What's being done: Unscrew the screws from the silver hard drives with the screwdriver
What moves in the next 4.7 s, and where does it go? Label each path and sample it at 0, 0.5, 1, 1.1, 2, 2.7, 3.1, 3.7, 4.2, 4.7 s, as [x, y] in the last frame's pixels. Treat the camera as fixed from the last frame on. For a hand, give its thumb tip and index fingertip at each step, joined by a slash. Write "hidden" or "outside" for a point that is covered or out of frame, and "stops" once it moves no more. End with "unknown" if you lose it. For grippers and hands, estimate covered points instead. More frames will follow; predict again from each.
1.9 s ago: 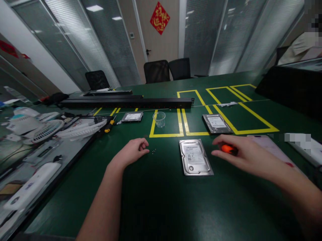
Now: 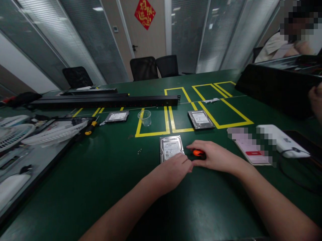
orange and black screwdriver: [198, 154] [198, 154] [198, 154] [198, 154] [198, 154] [212, 141] [215, 146] [209, 147] [206, 148] [205, 148]
left hand: [190, 171]/[190, 172] [190, 170]/[190, 171] [191, 169]/[188, 170] [190, 169]/[188, 170] [190, 169]/[188, 170] [181, 173]/[183, 161] [161, 178]/[169, 151] [165, 176]/[167, 146] stops
right hand: [191, 163]/[186, 151] [191, 164]/[186, 150] [190, 164]/[185, 150] [190, 164]/[186, 150] [191, 162]/[186, 149] [206, 141]/[201, 145] [223, 135]/[212, 149] [215, 139]/[208, 152] [210, 141]/[204, 153] [212, 140]/[203, 153]

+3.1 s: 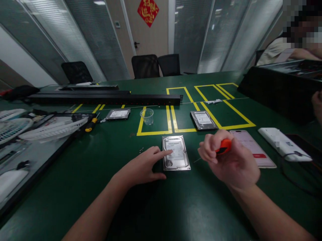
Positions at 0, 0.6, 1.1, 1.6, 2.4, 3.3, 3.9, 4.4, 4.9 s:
orange and black screwdriver: [223, 147] [215, 148] [212, 149] [212, 149] [210, 151] [204, 151] [205, 151] [204, 153] [204, 154]
right hand: [232, 136]/[220, 150] [222, 140]/[214, 153] [217, 142]/[210, 154] [219, 141]/[209, 154] [216, 142]/[205, 154] [209, 147]/[200, 148] [213, 142]/[197, 148] [212, 145]/[201, 152] [210, 149]/[204, 151]

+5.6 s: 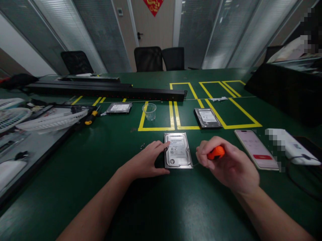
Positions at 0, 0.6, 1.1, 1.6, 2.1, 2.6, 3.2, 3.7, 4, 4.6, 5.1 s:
right hand: [225, 144]/[207, 153] [221, 150]/[211, 154] [219, 153]/[212, 154] [219, 153]/[213, 152] [220, 149]/[209, 150] [223, 147]/[206, 150] [224, 145]/[207, 155] [222, 149]/[209, 157] [226, 145]/[207, 155] [226, 150]/[211, 156] [223, 151]/[213, 156]

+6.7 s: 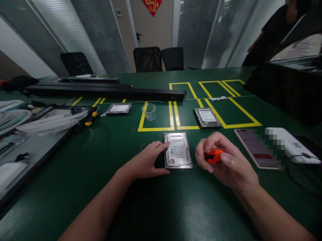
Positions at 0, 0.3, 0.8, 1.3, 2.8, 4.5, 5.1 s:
orange and black screwdriver: [213, 157] [212, 155] [212, 155] [230, 147] [205, 126] hidden [201, 139]
silver hard drive: [178, 150] [178, 150] [178, 150] [178, 151] [175, 116] stops
silver hard drive: [207, 118] [207, 118] [207, 118] [207, 118] [207, 116] [184, 160] [184, 160]
left hand: [168, 173]/[172, 143] [168, 173]/[172, 143] [168, 173]/[172, 142] [171, 172]/[172, 143] [159, 133]/[155, 117] [141, 135]/[142, 137] [169, 142]/[170, 144]
right hand: [221, 152]/[209, 152] [221, 151]/[209, 154] [221, 149]/[204, 160] [245, 139]/[224, 150] [200, 124]/[212, 120] unknown

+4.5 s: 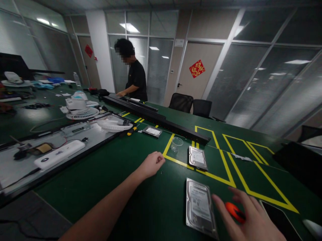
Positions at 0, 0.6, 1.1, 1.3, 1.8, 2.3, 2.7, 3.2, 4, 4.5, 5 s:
orange and black screwdriver: hidden [221, 192] [221, 191] [220, 192] [221, 192] [221, 192] [221, 193] [222, 193] [236, 176] [211, 162] [208, 165]
left hand: [164, 160]/[164, 163] [187, 179]/[188, 182] [186, 178]/[186, 180] [186, 178]/[185, 180] [186, 178]/[185, 180] [186, 178]/[185, 180] [185, 174]/[184, 176] [158, 156]/[160, 158] [186, 184]/[186, 179] [188, 185]/[189, 181] [188, 185]/[189, 181]

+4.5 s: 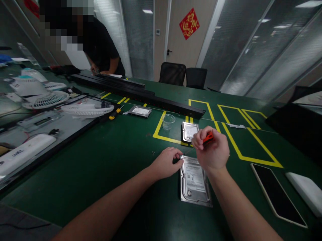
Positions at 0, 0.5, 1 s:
right hand: [212, 128]/[207, 139] [206, 131]/[202, 141] [204, 131]/[200, 142]

